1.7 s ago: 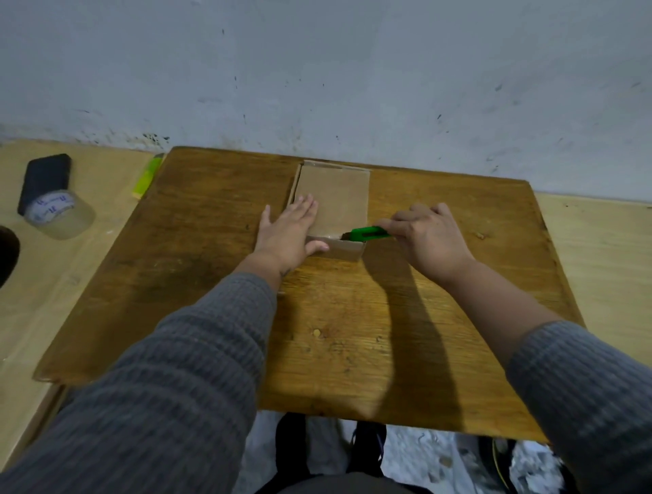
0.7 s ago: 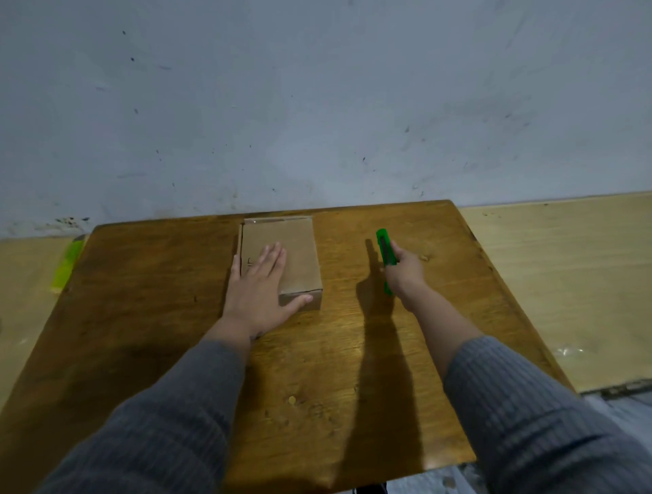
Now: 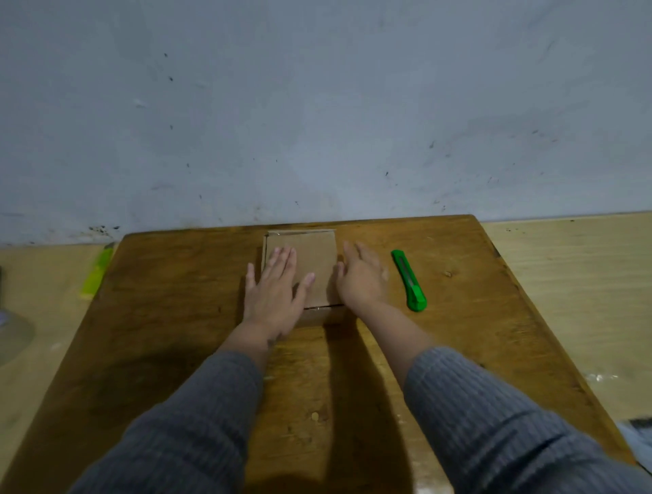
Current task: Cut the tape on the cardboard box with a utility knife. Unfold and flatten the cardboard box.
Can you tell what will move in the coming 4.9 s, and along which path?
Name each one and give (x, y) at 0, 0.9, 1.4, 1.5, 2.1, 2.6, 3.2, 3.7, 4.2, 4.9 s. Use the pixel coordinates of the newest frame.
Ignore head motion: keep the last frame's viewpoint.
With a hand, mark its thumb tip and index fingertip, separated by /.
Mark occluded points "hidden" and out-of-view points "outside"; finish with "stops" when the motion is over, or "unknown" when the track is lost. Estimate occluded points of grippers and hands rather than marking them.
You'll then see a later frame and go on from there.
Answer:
brown cardboard box: (304, 273) (293, 291) (293, 287) (299, 284) (303, 289) (302, 309) (297, 311) (302, 319) (280, 328) (254, 353)
left hand: (313, 273)/(294, 245) (297, 320)/(256, 266) (306, 310)/(273, 262) (315, 311)/(286, 263) (313, 324)/(285, 280) (348, 331)/(310, 299) (349, 328)/(321, 302) (298, 337)/(292, 309) (244, 365)/(246, 331) (252, 439)/(233, 373)
right hand: (340, 259)/(348, 239) (292, 324)/(308, 264) (337, 287)/(324, 249) (342, 276)/(340, 249) (375, 262)/(372, 229) (393, 301)/(389, 262) (373, 303)/(366, 280) (326, 325)/(330, 316) (233, 380)/(263, 387) (300, 415)/(314, 370)

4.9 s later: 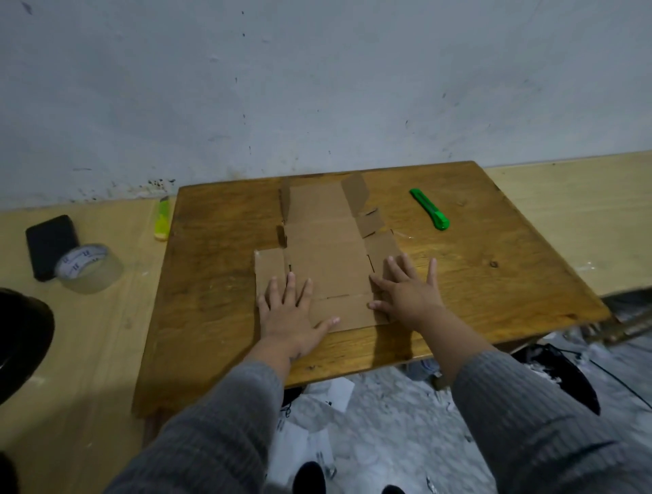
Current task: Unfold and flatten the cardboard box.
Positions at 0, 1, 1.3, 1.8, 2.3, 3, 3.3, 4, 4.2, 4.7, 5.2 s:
brown cardboard box: (326, 258) (346, 263) (347, 258) (332, 246) (335, 247) (333, 256) stops
left hand: (337, 314)/(309, 277) (367, 326)/(331, 284) (342, 301)/(291, 260) (303, 282)/(261, 264) (325, 265)/(304, 239) (348, 292)/(327, 261) (352, 297)/(325, 260) (350, 297)/(329, 261) (349, 297)/(328, 261) (342, 292)/(328, 261) (341, 291)/(329, 261)
right hand: (369, 299)/(371, 271) (398, 332)/(391, 301) (410, 285)/(431, 256) (394, 271)/(401, 245) (363, 291)/(370, 258) (360, 299)/(356, 269) (366, 303)/(360, 274) (390, 323)/(375, 289) (393, 312)/(391, 272) (381, 309)/(372, 274) (388, 327)/(368, 280)

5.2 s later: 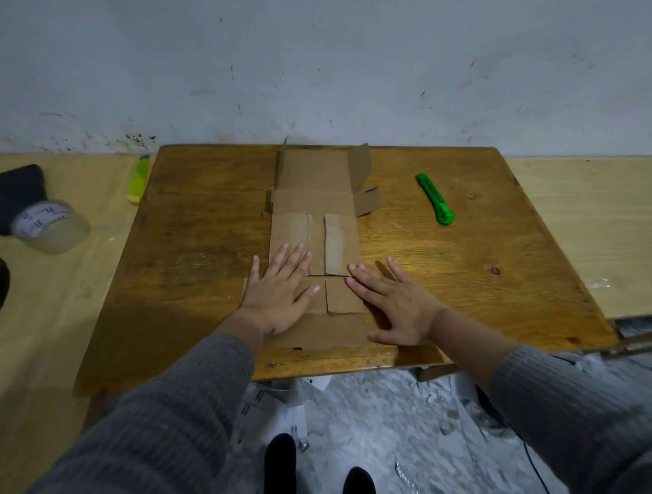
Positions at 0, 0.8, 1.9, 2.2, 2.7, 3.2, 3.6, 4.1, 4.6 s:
brown cardboard box: (317, 244) (314, 215) (317, 204) (316, 201) (315, 202) (318, 206) (317, 208) (326, 224) (337, 223)
left hand: (317, 283)/(309, 248) (238, 212)/(275, 228) (279, 235)/(254, 219) (268, 245)/(271, 208) (274, 233)/(280, 207) (284, 227)/(283, 205) (284, 237)/(282, 213) (311, 234)/(275, 199) (335, 223)/(304, 203)
right hand: (363, 329)/(348, 274) (358, 272)/(354, 276) (354, 242)/(347, 241) (352, 239)/(361, 208) (349, 236)/(351, 210) (352, 233)/(353, 216) (348, 239)/(348, 222) (350, 260)/(407, 227) (346, 266)/(357, 221)

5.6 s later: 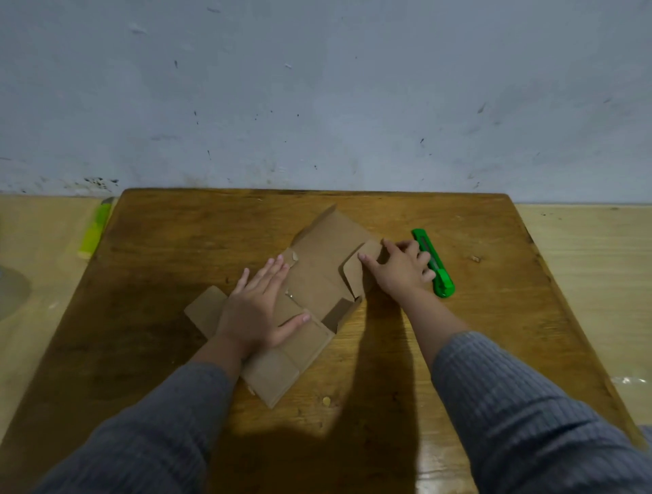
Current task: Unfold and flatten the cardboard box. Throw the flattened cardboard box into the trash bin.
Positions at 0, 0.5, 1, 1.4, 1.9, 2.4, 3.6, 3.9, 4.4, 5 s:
brown cardboard box: (301, 298) (299, 292) (313, 289) (315, 283) (297, 288) (274, 293) (281, 284) (312, 294) (532, 425) outside
left hand: (310, 313)/(286, 265) (330, 324)/(288, 255) (319, 303)/(306, 252) (327, 296)/(300, 236) (321, 293)/(288, 223) (266, 290)/(248, 255) (266, 285)/(238, 259) (300, 287)/(274, 245) (517, 411)/(490, 339) outside
right hand: (360, 252)/(385, 242) (360, 253)/(400, 238) (377, 268)/(414, 228) (376, 268)/(388, 227) (339, 274)/(339, 235) (312, 264)/(309, 249) (312, 278)/(324, 239) (347, 295)/(369, 255) (602, 468)/outside outside

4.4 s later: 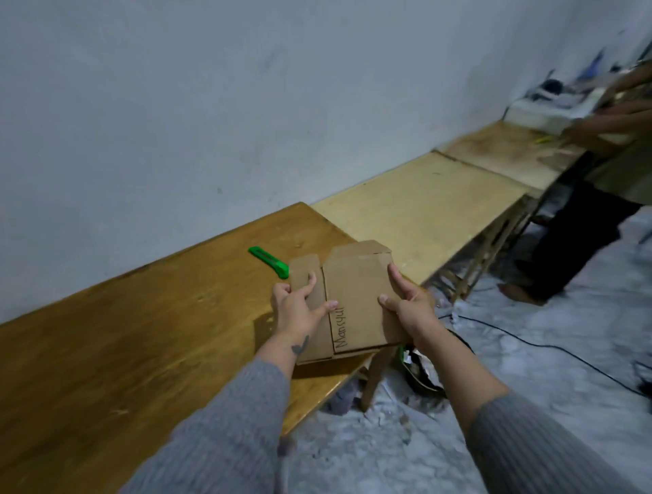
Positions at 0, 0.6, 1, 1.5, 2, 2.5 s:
brown cardboard box: (348, 303) (546, 353) (535, 333) (477, 337) (449, 348) (446, 348)
left hand: (335, 300)/(309, 275) (530, 347)/(498, 318) (512, 332)/(494, 315) (473, 348)/(454, 333) (452, 375)/(440, 358) (448, 366)/(439, 359)
right hand: (379, 297)/(388, 264) (586, 353)/(590, 324) (561, 333)/(567, 313) (493, 335)/(493, 319) (462, 354)/(459, 336) (460, 357)/(457, 340)

